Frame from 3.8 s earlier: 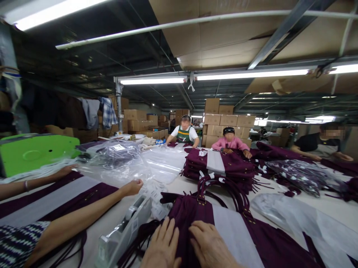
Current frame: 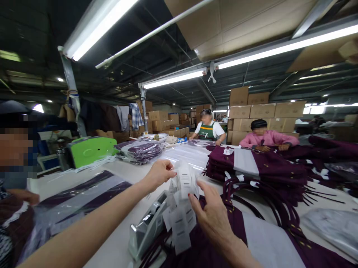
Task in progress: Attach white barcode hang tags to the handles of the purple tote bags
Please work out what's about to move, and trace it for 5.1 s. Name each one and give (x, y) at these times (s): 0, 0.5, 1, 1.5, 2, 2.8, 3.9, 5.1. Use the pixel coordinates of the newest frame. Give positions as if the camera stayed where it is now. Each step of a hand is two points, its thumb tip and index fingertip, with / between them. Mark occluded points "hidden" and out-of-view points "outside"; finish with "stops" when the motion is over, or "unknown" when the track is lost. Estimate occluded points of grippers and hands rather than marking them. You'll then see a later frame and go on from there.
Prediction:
bundle of white barcode hang tags: (181, 206) (178, 232) (180, 245) (181, 254) (185, 257) (188, 253) (173, 207) (177, 195)
single white barcode hang tag: hidden hidden (210, 220) (224, 239) (210, 230) (195, 220) hidden hidden
left hand: (177, 174)/(173, 173) (171, 191)/(172, 173) (174, 197)/(180, 193) (182, 197)/(182, 201) (183, 202)/(182, 205) (187, 210)/(189, 214) (169, 170)/(168, 173) (228, 257)/(227, 267)
right hand: (193, 195)/(196, 183) (189, 206)/(184, 197) (204, 211)/(200, 205) (211, 219)/(209, 214) (217, 230)/(208, 225) (205, 207)/(201, 213) (264, 218)/(261, 225) outside

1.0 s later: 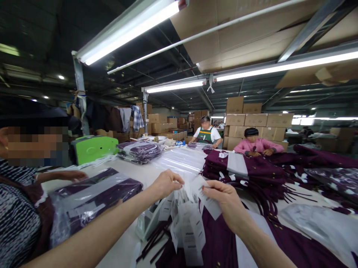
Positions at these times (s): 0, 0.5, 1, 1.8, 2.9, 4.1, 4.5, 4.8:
bundle of white barcode hang tags: (183, 221) (185, 225) (188, 226) (191, 223) (177, 196) (179, 188) stops
single white barcode hang tag: (208, 197) (217, 208) (208, 205) (196, 201) hidden hidden hidden hidden
left hand: (180, 186)/(183, 184) (186, 185)/(186, 189) (187, 188)/(186, 191) (190, 193)/(191, 198) (174, 166)/(173, 169) (219, 229)/(219, 237) (214, 223)/(214, 231) (214, 205)/(213, 212)
right hand: (204, 190)/(201, 188) (209, 195)/(207, 194) (212, 206)/(206, 204) (204, 193)/(200, 197) (246, 201)/(245, 208) (257, 239)/(265, 256) (235, 235)/(230, 231) (231, 210)/(229, 215)

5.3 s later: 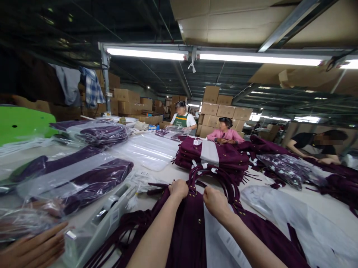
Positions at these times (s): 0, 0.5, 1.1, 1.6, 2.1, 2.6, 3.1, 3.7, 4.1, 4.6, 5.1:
single white barcode hang tag: hidden hidden hidden hidden hidden (197, 206) (193, 190) stops
left hand: (186, 188)/(189, 190) (185, 193)/(189, 191) (182, 188)/(184, 190) (182, 189)/(183, 193) (187, 192)/(187, 197) (194, 197)/(193, 200) (191, 196)/(189, 199) (193, 197)/(195, 198) (191, 196)/(191, 199) stops
right hand: (208, 194)/(205, 197) (196, 191)/(194, 194) (222, 216)/(222, 218) (208, 214)/(205, 204) (208, 211)/(206, 214) (199, 199)/(197, 202) (195, 192)/(195, 196) (194, 192)/(195, 198) (192, 194)/(191, 197) (194, 195)/(190, 194) (191, 194)/(189, 194)

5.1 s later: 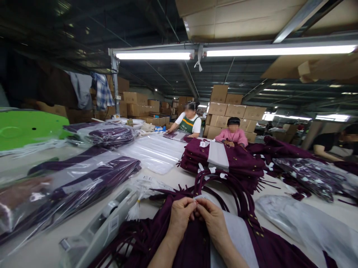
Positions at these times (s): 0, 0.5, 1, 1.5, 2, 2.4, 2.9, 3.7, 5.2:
left hand: (196, 203)/(198, 207) (193, 206)/(200, 204) (193, 206)/(197, 208) (194, 207)/(198, 210) (193, 207)/(197, 211) (193, 207)/(196, 211) stops
right hand: (196, 204)/(194, 203) (197, 204)/(194, 200) (199, 206)/(195, 204) (199, 202)/(198, 204) (196, 205)/(195, 204) (198, 203)/(198, 207) (197, 204)/(197, 208) (199, 204)/(199, 209) (197, 205)/(195, 207)

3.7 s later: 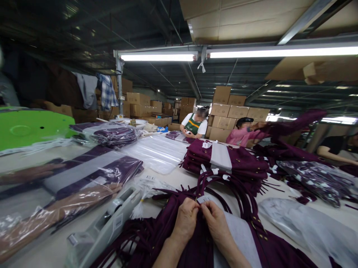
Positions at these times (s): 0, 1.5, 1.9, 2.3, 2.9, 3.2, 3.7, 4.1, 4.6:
left hand: (194, 209)/(200, 212) (193, 208)/(198, 211) (193, 206)/(197, 207) (192, 206)/(197, 208) (192, 204)/(196, 206) (192, 204)/(196, 206) (189, 202)/(190, 194) (193, 208)/(198, 208) (190, 217)/(192, 204)
right hand: (202, 204)/(202, 210) (200, 206)/(198, 207) (210, 212)/(209, 205) (211, 204)/(203, 200) (206, 200)/(197, 194) (205, 199)/(196, 194) (212, 216)/(207, 215) (172, 233)/(169, 225) unknown

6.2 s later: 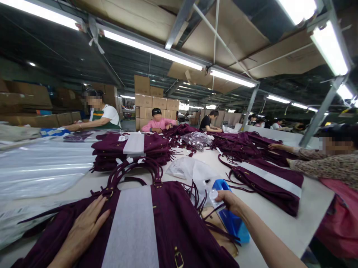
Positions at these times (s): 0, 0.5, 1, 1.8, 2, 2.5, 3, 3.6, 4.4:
white tag in clear plastic sleeve: (215, 198) (190, 176) (113, 223) (123, 227) (125, 228) (130, 231) (129, 229) (131, 230) (143, 208)
left hand: (102, 215)/(107, 202) (110, 212)/(111, 198) (96, 202)/(111, 203) (93, 203)/(102, 207) (92, 203)/(99, 210) (91, 202)/(95, 213) (89, 202)/(97, 211) (86, 204)/(96, 202) (111, 197)/(107, 199)
right hand: (216, 200)/(214, 198) (193, 181)/(184, 171) (115, 224)/(101, 218) (124, 227)/(123, 224) (125, 231)/(125, 226) (132, 232)/(133, 227) (114, 214)/(111, 212) (110, 205)/(110, 208) (121, 186)/(122, 189)

